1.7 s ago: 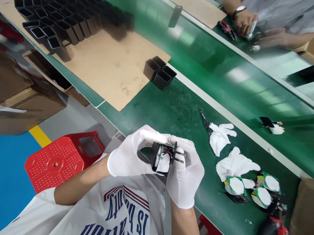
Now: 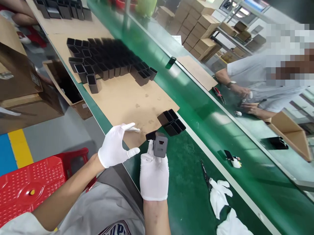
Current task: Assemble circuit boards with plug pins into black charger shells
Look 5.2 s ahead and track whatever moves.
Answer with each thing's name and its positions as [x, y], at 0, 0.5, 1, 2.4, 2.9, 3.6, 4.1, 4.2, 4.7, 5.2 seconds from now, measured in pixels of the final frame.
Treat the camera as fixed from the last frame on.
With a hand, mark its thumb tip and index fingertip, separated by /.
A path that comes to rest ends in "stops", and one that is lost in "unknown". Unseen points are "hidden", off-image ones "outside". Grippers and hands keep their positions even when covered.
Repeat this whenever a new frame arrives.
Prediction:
black charger shell: [146, 140] [161, 146] [135, 136] [157, 147] [141, 136] [136, 137] [154, 146] [151, 145] [137, 150] [133, 141]
circuit board with plug pins: [146, 135] [153, 137] [140, 133] [150, 138] [145, 132] [143, 132] [145, 137] [146, 136] [142, 147] [139, 138]
left hand: [140, 147]/[136, 126] [141, 147]/[137, 127] [122, 143]/[132, 122] [125, 143]/[133, 124] [125, 141]/[132, 123] [123, 140]/[132, 123] [139, 168]/[137, 134] [149, 164]/[143, 135] [137, 159]/[140, 139] [136, 145]/[137, 132]

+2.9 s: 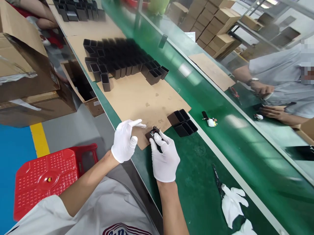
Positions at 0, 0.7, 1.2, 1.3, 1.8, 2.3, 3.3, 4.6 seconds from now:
black charger shell: [150, 136] [145, 137] [164, 147] [161, 145] [147, 149] [142, 141] [140, 140] [145, 131]
circuit board with plug pins: [155, 133] [152, 132] [155, 137] [156, 136] [152, 147] [149, 138] [146, 136] [149, 126]
left hand: [136, 139]/[142, 122] [135, 139]/[142, 122] [150, 167]/[148, 133] [159, 164]/[155, 135] [146, 159]/[151, 138] [145, 144]/[147, 132] [142, 141]/[143, 130] [139, 134]/[138, 123]
right hand: [152, 140]/[152, 135] [149, 139]/[150, 138] [168, 144]/[159, 138] [171, 144]/[159, 143] [158, 151]/[164, 135] [151, 145]/[147, 138] [143, 141]/[142, 135] [148, 129]/[147, 128]

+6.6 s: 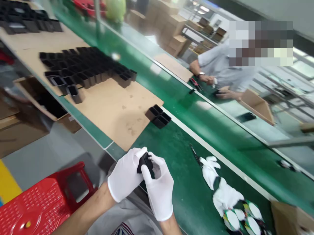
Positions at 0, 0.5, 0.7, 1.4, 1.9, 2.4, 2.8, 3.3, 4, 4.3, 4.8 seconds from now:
black charger shell: [144, 164] [197, 230] [205, 217] [197, 185] [192, 186] [192, 192] [190, 197] [206, 183] [197, 194] [194, 198] [196, 200]
circuit board with plug pins: [149, 159] [196, 227] [195, 198] [193, 183] [189, 187] [196, 194] [191, 197] [211, 206] [202, 208] [204, 209] [204, 209]
red and black pliers: [267, 231] [267, 231] [267, 231] outside outside [252, 230] [232, 228] outside outside outside outside
left hand: [140, 164]/[147, 150] outside [213, 217]/[196, 212] [192, 194]/[202, 179] [185, 194]/[200, 182] [182, 193]/[201, 187] [183, 203]/[198, 191] [195, 184]/[208, 172] [186, 193]/[202, 185] [183, 195]/[200, 190] [186, 199]/[200, 191]
right hand: [143, 164]/[146, 155] [203, 221]/[197, 220] outside outside outside [221, 234]/outside [201, 223]/[201, 226] outside outside outside outside

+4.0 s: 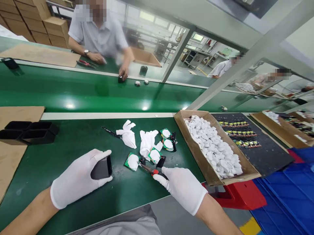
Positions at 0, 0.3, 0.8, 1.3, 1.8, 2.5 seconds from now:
black charger shell: [102, 168] [106, 170] [107, 171] [110, 164] stops
red and black pliers: [155, 172] [166, 176] [188, 155] [179, 149] stops
circuit board with plug pins: [166, 134] [166, 134] [166, 134] [165, 133] [132, 134] [121, 142]
left hand: [106, 170]/[111, 152] [108, 173]/[114, 155] [110, 175]/[116, 155] [109, 172]/[111, 146] [126, 143]/[129, 121] [122, 134]/[120, 126]
right hand: [154, 173]/[164, 180] [165, 174]/[180, 188] [187, 156]/[187, 163] [161, 131]/[166, 127] [134, 121]/[123, 128] [119, 160]/[111, 130]

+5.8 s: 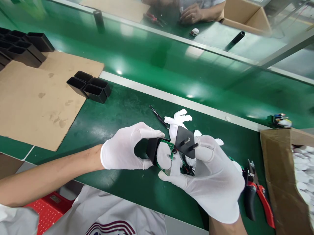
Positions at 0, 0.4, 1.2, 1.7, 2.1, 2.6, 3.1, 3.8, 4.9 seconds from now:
black charger shell: [153, 150] [154, 151] [156, 157] [158, 158] [123, 180] outside hidden outside [83, 150]
circuit board with plug pins: hidden [171, 150] [166, 150] [167, 148] [148, 155] [83, 148] [24, 130] [12, 126] [103, 130]
left hand: [152, 157]/[163, 137] [152, 158]/[164, 138] [155, 158]/[164, 139] [157, 161]/[163, 136] [135, 159]/[144, 139] [88, 159]/[66, 138] [41, 174]/outside [19, 168]/outside [99, 145]/[101, 135]

